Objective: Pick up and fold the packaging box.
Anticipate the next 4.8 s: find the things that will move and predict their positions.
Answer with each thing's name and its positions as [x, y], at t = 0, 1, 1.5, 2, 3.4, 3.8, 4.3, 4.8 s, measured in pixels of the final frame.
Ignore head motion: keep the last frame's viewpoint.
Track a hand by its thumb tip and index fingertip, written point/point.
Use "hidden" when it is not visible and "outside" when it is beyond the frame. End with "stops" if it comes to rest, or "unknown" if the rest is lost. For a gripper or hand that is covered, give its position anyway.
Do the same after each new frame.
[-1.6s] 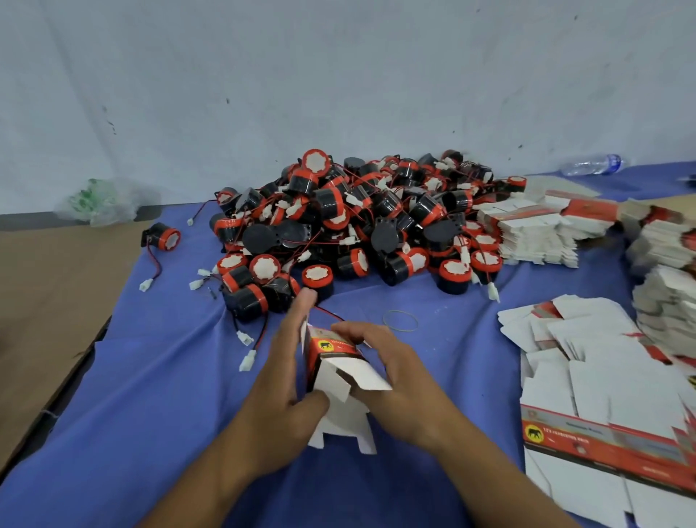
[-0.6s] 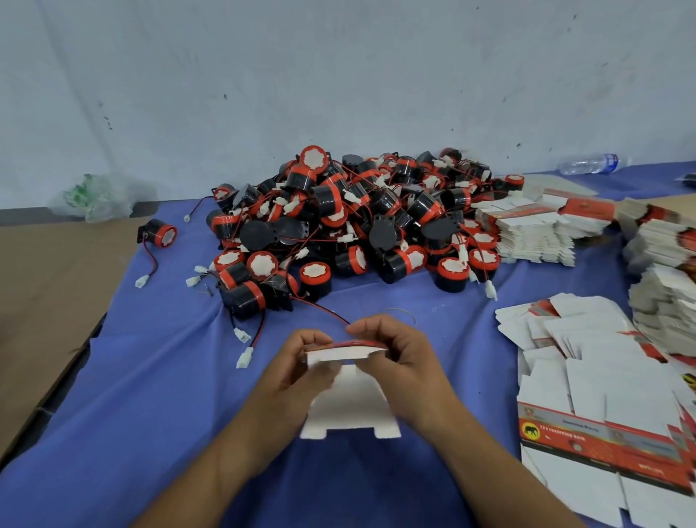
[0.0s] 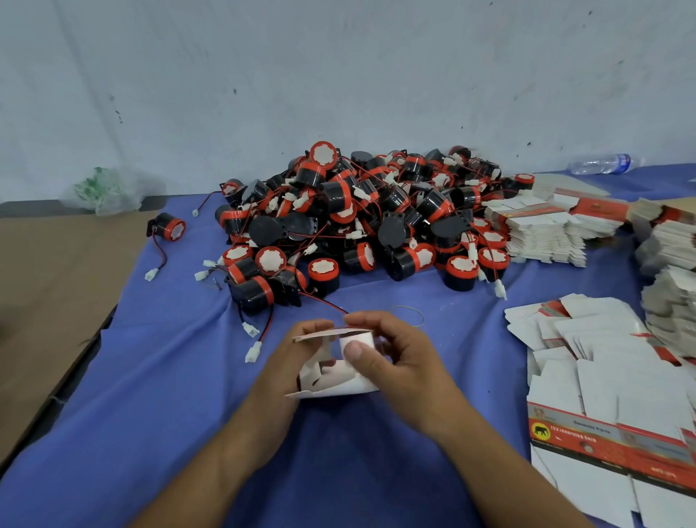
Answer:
red and white packaging box: [337, 365] [361, 325] [340, 345] [332, 350] [341, 355] [340, 356] [341, 355] [356, 333]
left hand: [316, 336]/[336, 325] [381, 385]/[325, 297] [365, 373]/[342, 296] [355, 362]/[329, 309] [367, 364]/[333, 310] [367, 365]/[329, 311] [365, 372]/[326, 311] [368, 382]/[345, 311]
right hand: [345, 349]/[341, 321] [364, 317]/[360, 298] [342, 340]/[345, 327] [358, 323]/[348, 338] [353, 332]/[347, 293] [345, 332]/[338, 296] [348, 341]/[335, 312] [347, 354]/[358, 293]

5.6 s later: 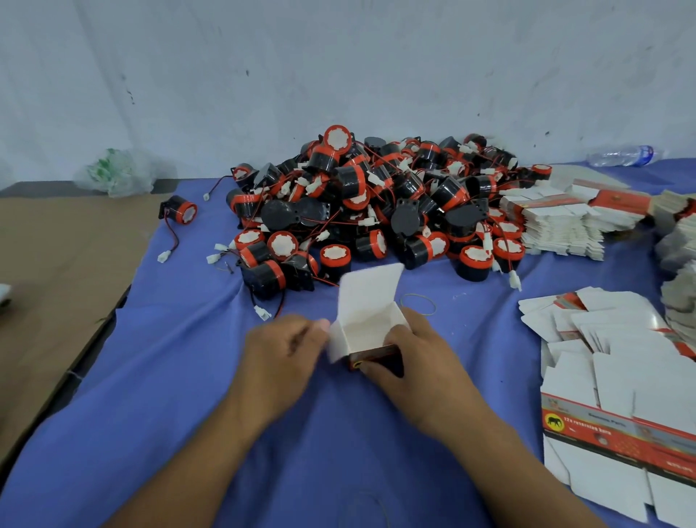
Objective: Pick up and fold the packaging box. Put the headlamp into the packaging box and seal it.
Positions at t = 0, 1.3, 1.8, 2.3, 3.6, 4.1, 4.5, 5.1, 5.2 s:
red and white packaging box: [370, 335] [350, 346] [350, 346] [350, 346] [365, 353] stops
black and red headlamp with wire: [264, 279] hidden [384, 306] [362, 311] [356, 352] stops

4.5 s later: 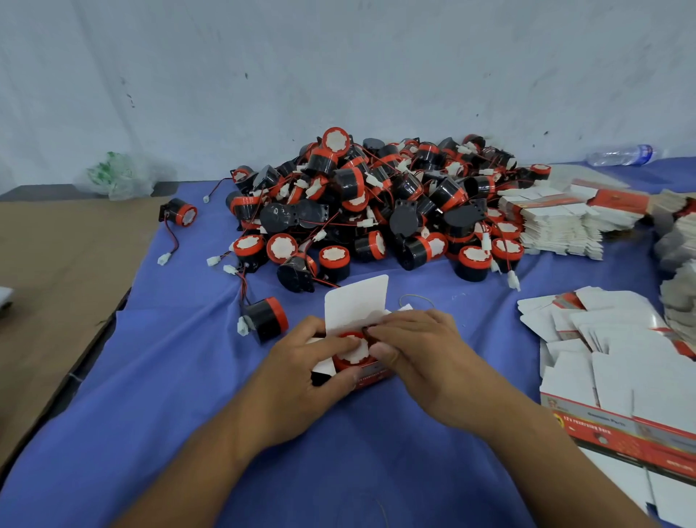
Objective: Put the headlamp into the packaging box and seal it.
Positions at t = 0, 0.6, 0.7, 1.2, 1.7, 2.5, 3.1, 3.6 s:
red and white packaging box: [355, 354] [358, 353] [357, 353] [365, 350] [369, 333] [363, 344] [359, 356] [356, 346]
black and red headlamp with wire: [351, 349] [355, 350] [354, 350] [357, 351] [356, 331] hidden hidden hidden
left hand: [360, 370]/[361, 336] [365, 373]/[362, 338] [368, 369]/[362, 338] [363, 374]/[361, 333] [365, 355]/[311, 316] [339, 345]/[353, 314] [345, 346]/[355, 318] [352, 368]/[353, 328]
right hand: [371, 338]/[365, 350] [375, 338]/[377, 346] [368, 346]/[370, 350] [388, 347]/[405, 306] [396, 320]/[393, 326] [379, 343]/[364, 323] [370, 348]/[357, 325] [367, 354]/[352, 330]

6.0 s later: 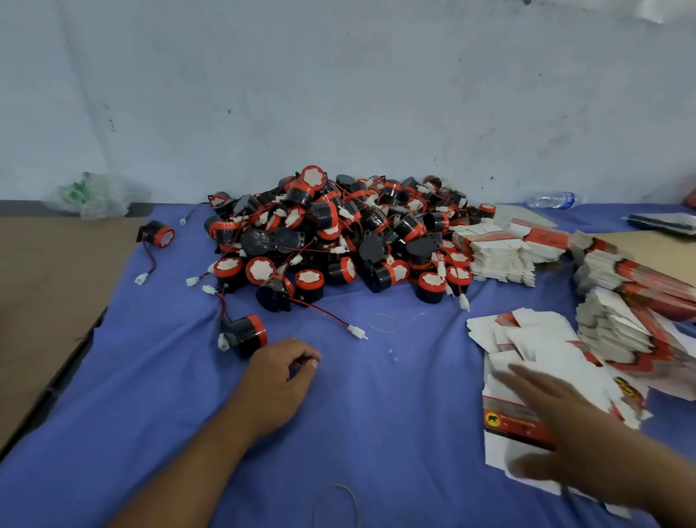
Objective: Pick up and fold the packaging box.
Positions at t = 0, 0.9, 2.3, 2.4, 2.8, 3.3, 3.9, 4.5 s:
red and white packaging box: [555, 427] [306, 307] [316, 339] [314, 340] [302, 322] [314, 326] [325, 351] [330, 357]
left hand: [312, 363]/[323, 363] [327, 342]/[276, 279] [294, 329]/[306, 301] [294, 333]/[286, 300] [297, 321]/[276, 295] [300, 320]/[302, 303] [312, 337]/[326, 314] [311, 337]/[327, 313]
right hand: [497, 442]/[490, 347] [345, 313]/[341, 312] [344, 325]/[310, 306] [325, 336]/[314, 302] [329, 320]/[334, 284] [344, 311]/[328, 285] [336, 329]/[338, 312] [355, 301]/[324, 325]

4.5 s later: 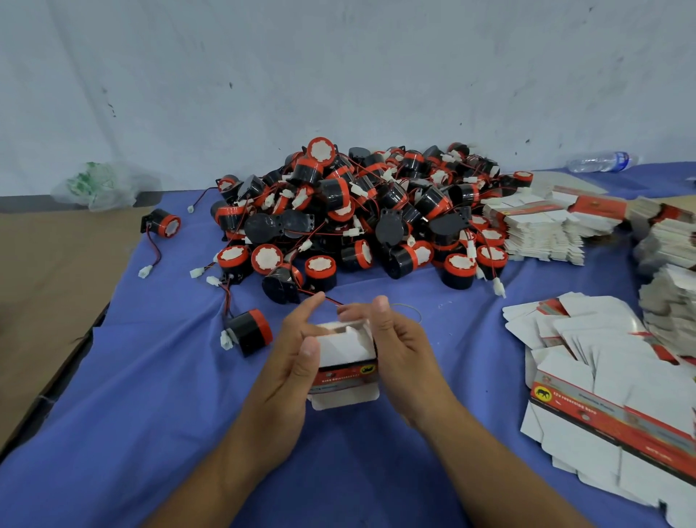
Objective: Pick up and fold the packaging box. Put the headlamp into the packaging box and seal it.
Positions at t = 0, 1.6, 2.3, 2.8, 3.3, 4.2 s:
red and white packaging box: [344, 359] [324, 355] [334, 352] [342, 350] [341, 347] [340, 338]
left hand: [317, 342]/[337, 311] [347, 365]/[320, 323] [361, 364]/[321, 301] [361, 367]/[315, 304] [366, 372]/[329, 299] [330, 373]/[322, 336]
right hand: [370, 296]/[335, 323] [339, 312]/[324, 306] [329, 330]/[323, 285] [343, 323]/[328, 296] [348, 330]/[327, 297] [346, 354]/[364, 335]

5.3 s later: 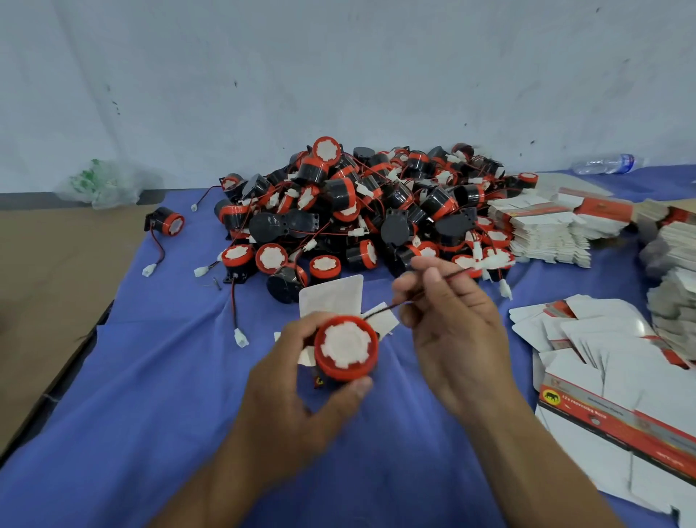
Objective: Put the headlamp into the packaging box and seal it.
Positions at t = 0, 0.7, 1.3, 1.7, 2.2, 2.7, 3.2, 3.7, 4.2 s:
red and white packaging box: [335, 327] [335, 327] [335, 327] [329, 347] [339, 350] [347, 352] [354, 356] [353, 359] [355, 362]
black and red headlamp with wire: [346, 348] [316, 317] [345, 339] [370, 300] [353, 341] [346, 349] [342, 353] [344, 357] [346, 358]
left hand: [364, 380]/[342, 318] [332, 342]/[307, 282] [364, 371]/[331, 296] [331, 368]/[323, 345] [356, 386]/[324, 327] [349, 377]/[337, 348] [339, 381]/[347, 343] [343, 383]/[351, 352] [344, 385]/[353, 352]
right hand: [424, 273]/[406, 265] [329, 335]/[346, 303] [328, 352]/[329, 291] [367, 307]/[374, 277] [337, 361]/[333, 346] [361, 357]/[354, 358] [382, 315]/[391, 270] [380, 316]/[376, 318] [381, 337]/[360, 324]

